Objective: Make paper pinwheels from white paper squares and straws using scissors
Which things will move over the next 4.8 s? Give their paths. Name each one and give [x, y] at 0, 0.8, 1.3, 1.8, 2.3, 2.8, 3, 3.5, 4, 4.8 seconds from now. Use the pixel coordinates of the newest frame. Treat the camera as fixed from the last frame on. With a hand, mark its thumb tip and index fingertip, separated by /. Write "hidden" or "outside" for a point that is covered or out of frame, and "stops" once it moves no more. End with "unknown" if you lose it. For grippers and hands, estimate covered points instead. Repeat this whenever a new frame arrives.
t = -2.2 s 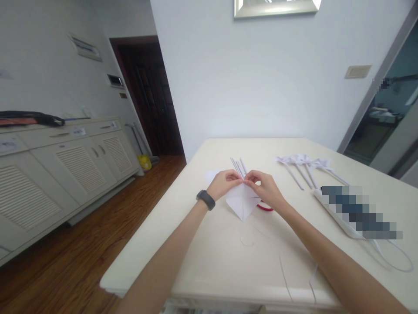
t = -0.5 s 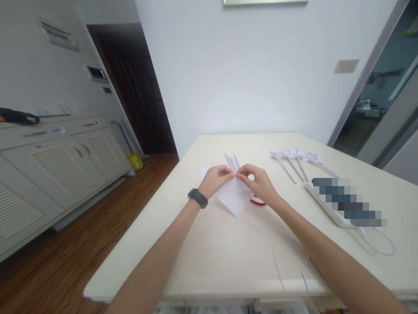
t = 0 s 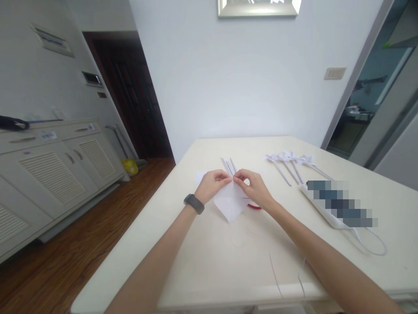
left hand: [232, 179]/[231, 182] [233, 180]/[232, 182] [233, 180]/[231, 181] [235, 182]/[232, 183] [234, 182]/[233, 183] [233, 187]/[230, 180] [233, 187]/[231, 181] [234, 187]/[231, 182] [235, 184]/[231, 181] [233, 180]/[232, 182]

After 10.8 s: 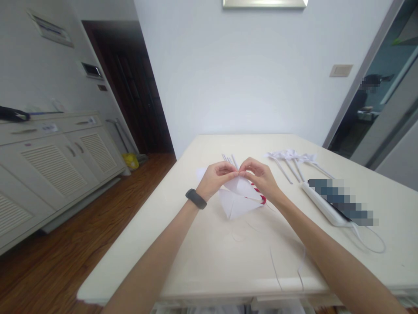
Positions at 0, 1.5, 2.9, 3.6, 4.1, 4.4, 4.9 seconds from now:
white paper square with diagonal slits: [238, 195] [236, 197] [228, 181] [228, 187] stops
red-handled scissors: [257, 192] [257, 192] [250, 179] [250, 172] stops
left hand: [239, 173]/[238, 174] [241, 174]/[237, 170] [239, 166]/[239, 166] stops
right hand: [241, 173]/[241, 174] [241, 172]/[242, 175] [253, 183]/[258, 187] [243, 180]/[253, 173] [242, 182]/[252, 172] [242, 180]/[252, 173] [243, 178]/[254, 175]

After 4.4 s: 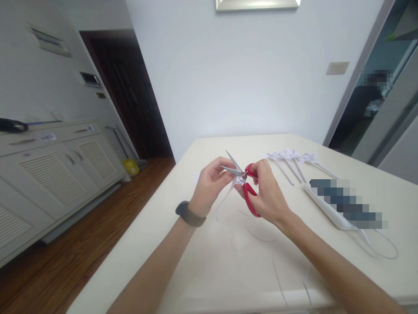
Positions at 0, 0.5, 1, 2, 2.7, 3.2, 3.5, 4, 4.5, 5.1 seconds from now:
white paper square with diagonal slits: [225, 195] [222, 194] [228, 192] [235, 199] [230, 194] [231, 202] [238, 211] [238, 210] [239, 209] [242, 211]
red-handled scissors: [246, 178] [246, 178] [255, 175] [256, 203] [252, 202] stops
left hand: [237, 172]/[236, 172] [238, 171]/[237, 172] [239, 172]/[238, 174] [238, 179]/[235, 179] [226, 173]/[225, 170] [239, 189]/[240, 187] [239, 192]/[241, 189] [239, 188]/[239, 190] [238, 185]/[240, 188] [240, 189]/[241, 190]
right hand: [239, 186]/[250, 178] [240, 183]/[252, 180] [246, 177]/[255, 176] [250, 200]/[252, 200] [247, 182]/[246, 186] [244, 186]/[243, 188] [243, 188]/[243, 187] [244, 186]/[243, 187] stops

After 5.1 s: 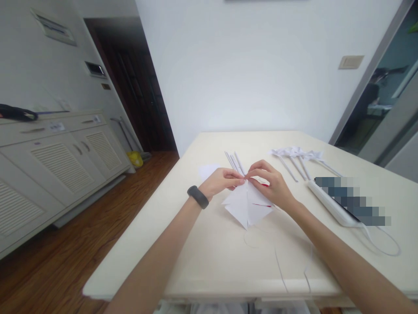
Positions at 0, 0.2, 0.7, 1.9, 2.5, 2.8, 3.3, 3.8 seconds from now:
white paper square with diagonal slits: [247, 202] [247, 203] [245, 205] [240, 205] [241, 210] stops
right hand: [252, 179]/[246, 181] [252, 179]/[246, 181] [249, 181]/[248, 182] [290, 177]/[293, 181] [249, 184]/[247, 185] [246, 188]/[245, 190] stops

